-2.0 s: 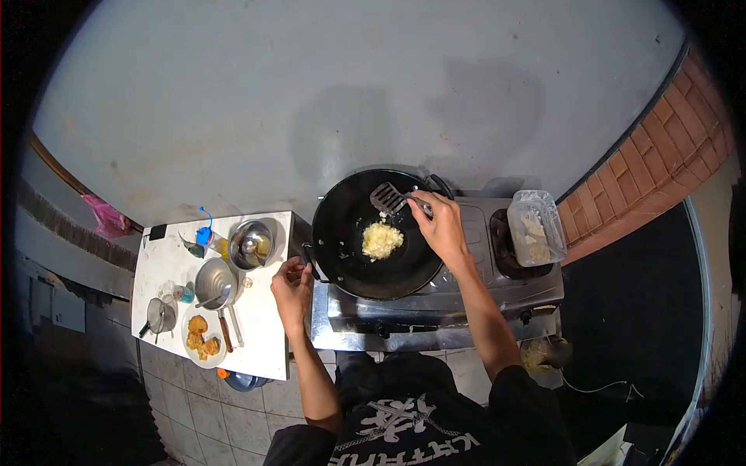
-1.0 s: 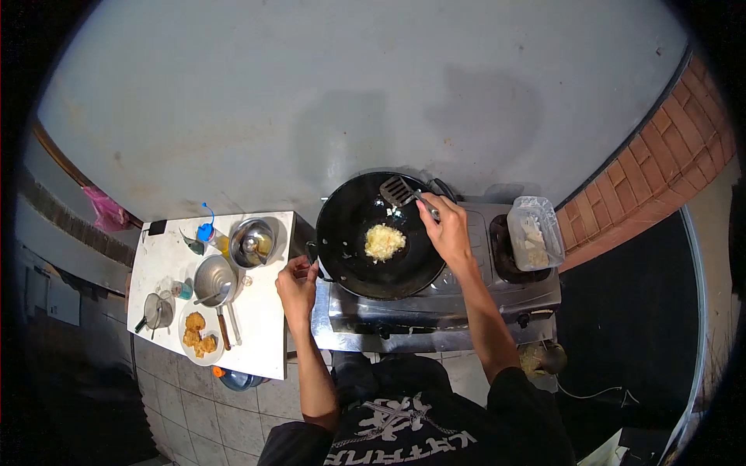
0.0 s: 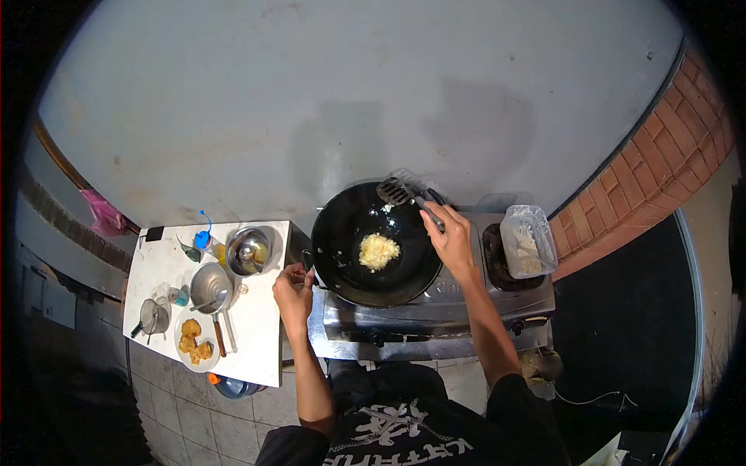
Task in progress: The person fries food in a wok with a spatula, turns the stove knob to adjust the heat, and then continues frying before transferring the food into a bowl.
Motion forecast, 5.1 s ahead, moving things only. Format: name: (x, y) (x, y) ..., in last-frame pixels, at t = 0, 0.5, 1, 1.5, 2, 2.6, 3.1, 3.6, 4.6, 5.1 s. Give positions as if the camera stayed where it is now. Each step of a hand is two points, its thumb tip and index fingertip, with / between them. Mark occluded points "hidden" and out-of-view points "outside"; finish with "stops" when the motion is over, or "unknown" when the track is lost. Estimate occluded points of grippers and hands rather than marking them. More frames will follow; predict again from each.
slotted metal spatula: (410, 198) (399, 191) (406, 193) (403, 225) (396, 215) (402, 213) (399, 228) (385, 226) (385, 230) (388, 210)
right hand: (423, 214)/(428, 202) (414, 208)/(418, 197) (430, 206)/(432, 201) (439, 218)/(433, 226) (427, 206)/(419, 221) (423, 215)/(422, 214) (410, 230)/(412, 228) (398, 227)/(398, 228) (397, 230)/(397, 231) (411, 216)/(408, 215)

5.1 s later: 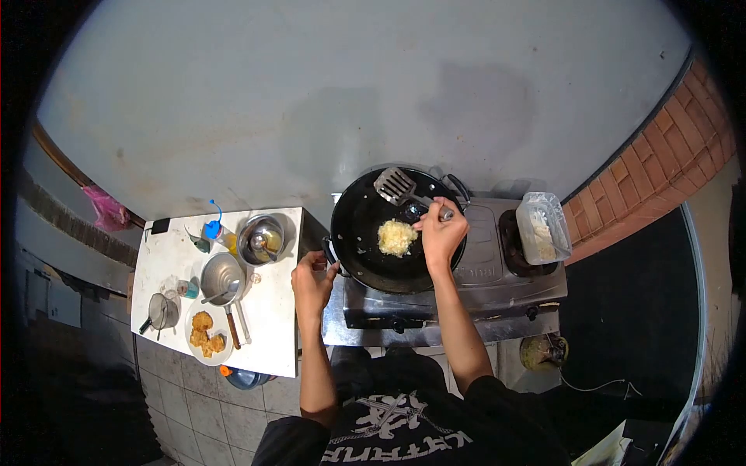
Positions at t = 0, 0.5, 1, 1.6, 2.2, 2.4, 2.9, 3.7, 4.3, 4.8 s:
slotted metal spatula: (413, 196) (421, 196) (396, 200) (404, 198) (407, 191) (413, 203) (399, 206) (395, 215) (358, 197) (242, 202)
left hand: (336, 265)/(322, 255) (336, 263)/(322, 255) (336, 263)/(322, 256) (338, 262)/(322, 256) (337, 267)/(322, 256) (339, 270)/(324, 259) (341, 270)/(325, 259) (326, 265)/(313, 255) (326, 271)/(317, 258) (250, 291)/(246, 288)
right hand: (436, 202)/(432, 201) (437, 198)/(436, 198) (405, 209)/(407, 207) (428, 210)/(424, 208) (440, 194)/(434, 194) (433, 206)/(429, 204) (410, 215)/(411, 212) (415, 217)/(412, 214) (380, 201)/(378, 202) (258, 205)/(259, 202)

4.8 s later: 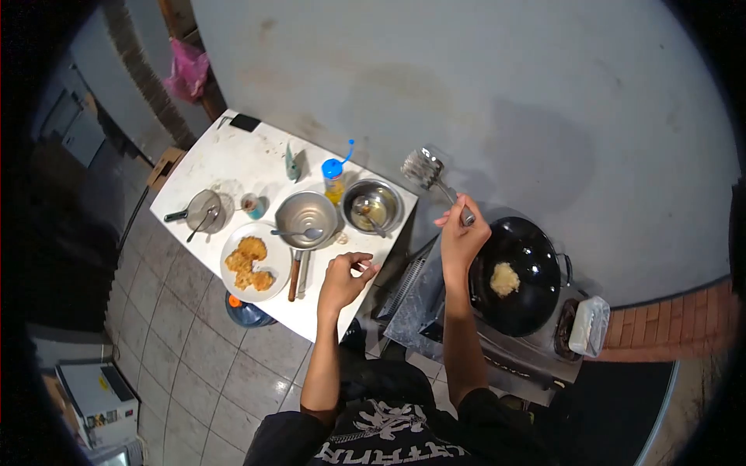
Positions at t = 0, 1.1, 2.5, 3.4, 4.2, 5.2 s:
slotted metal spatula: (438, 183) (389, 207) (381, 207) (382, 208) (380, 212) (383, 221)
left hand: (379, 266)/(369, 258) (382, 245)/(387, 250) (368, 220)/(375, 224) (366, 215)/(370, 218) (367, 230)/(369, 235) (368, 236)/(369, 239)
right hand: (460, 200)/(455, 196) (399, 216)/(401, 213) (385, 221)/(387, 214) (385, 228)/(387, 221) (383, 238)/(391, 228) (392, 253)/(396, 247)

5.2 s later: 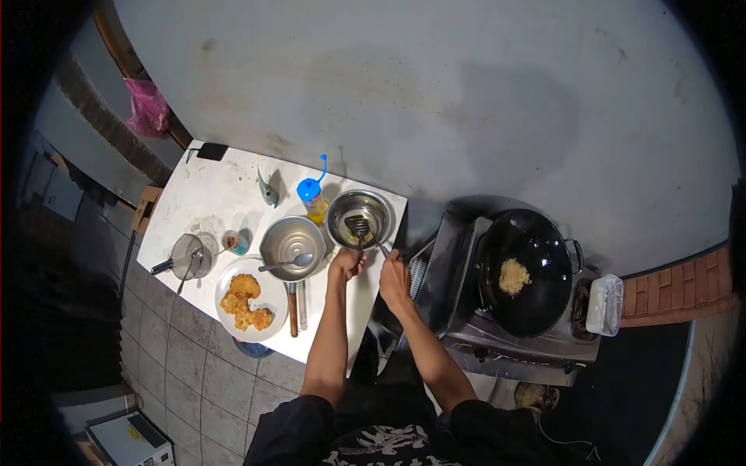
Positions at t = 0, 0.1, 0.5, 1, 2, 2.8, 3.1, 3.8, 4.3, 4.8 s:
slotted metal spatula: (373, 236) (375, 236) (380, 228) (380, 228) (382, 229) (382, 228) (384, 226) (388, 231) (391, 231) (404, 224)
metal ladle spoon: (360, 236) (361, 237) (357, 237) (353, 231) (350, 233) (346, 228) (349, 227) (352, 229) (349, 223) (349, 218)
left hand: (361, 251)/(363, 254) (361, 251)/(363, 253) (358, 254)/(363, 250) (353, 252)/(358, 253) (347, 253)/(341, 259) (332, 248)/(328, 254) (342, 249)/(336, 254) (349, 257)/(341, 257) (338, 246)/(330, 251) (344, 243)/(340, 248)
right hand: (389, 269)/(392, 262) (390, 269)/(393, 260) (397, 270)/(401, 261) (394, 264)/(402, 260) (398, 267)/(402, 262) (397, 262)/(401, 259) (396, 266)/(401, 260) (400, 272)/(404, 267) (403, 272)/(407, 267) (404, 273)/(411, 271)

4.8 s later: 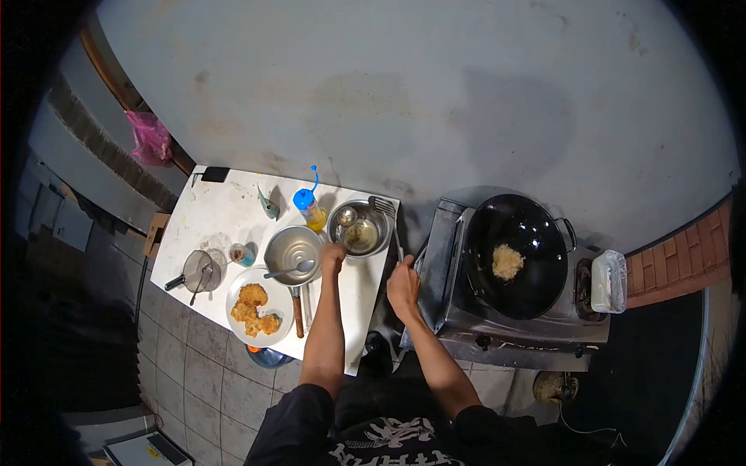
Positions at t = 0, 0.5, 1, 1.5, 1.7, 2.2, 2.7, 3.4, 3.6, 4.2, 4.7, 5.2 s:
slotted metal spatula: (393, 221) (390, 248) (508, 270) (580, 270) (579, 266) (573, 277) (582, 281) (566, 279) (561, 275) (565, 272) stops
metal ladle spoon: (345, 224) (355, 233) (355, 234) (367, 236) stops
left hand: (343, 247)/(339, 252) (354, 245)/(354, 249) (343, 250)/(337, 253) (450, 273)/(443, 268) (465, 279)/(455, 267) (462, 282)/(448, 263) (454, 292)/(442, 274) (469, 274)/(454, 268) (466, 275)/(453, 267) (468, 277)/(458, 268) stops
right hand: (397, 268)/(404, 265) (386, 289)/(389, 295) (504, 344)/(511, 328) (593, 276)/(597, 277) (593, 257)/(595, 259) (582, 254)/(583, 258) (598, 270)/(596, 275) (573, 251)/(575, 260) (568, 243)/(574, 257) (572, 252)/(576, 267) (571, 250)/(574, 260) (577, 246)/(578, 258)

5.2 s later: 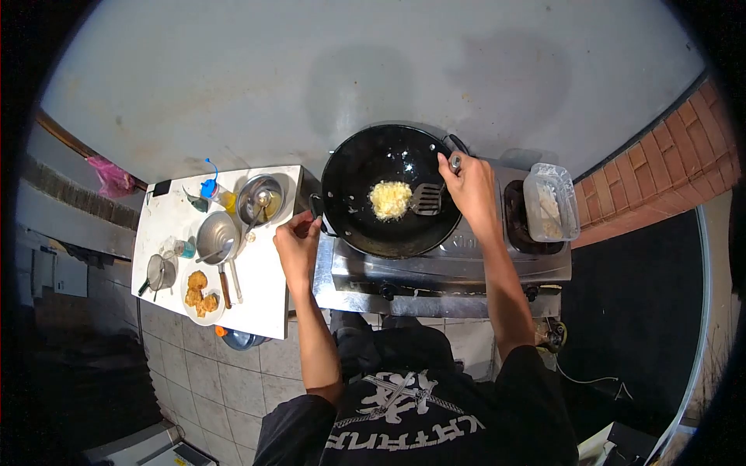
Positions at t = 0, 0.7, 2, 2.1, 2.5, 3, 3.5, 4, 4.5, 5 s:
slotted metal spatula: (438, 189) (435, 192) (425, 152) (427, 153) (451, 176) (424, 193) (434, 213) (444, 209) (446, 218) (448, 221)
left hand: (319, 221)/(309, 215) (317, 223)/(309, 216) (320, 225)/(309, 218) (320, 225)/(309, 218) (316, 220)/(303, 210) (318, 215)/(311, 207) (318, 206)/(316, 197) (307, 203)/(305, 192) (318, 217)/(309, 210) (316, 219)/(306, 217)
right hand: (440, 157)/(454, 172) (441, 156)/(449, 170) (430, 136)/(435, 135) (433, 138)/(439, 136) (488, 166)/(484, 172) (486, 207)/(471, 210) (478, 229)/(464, 233) (478, 232)/(466, 236) (477, 240)/(464, 244) (478, 249)/(465, 249)

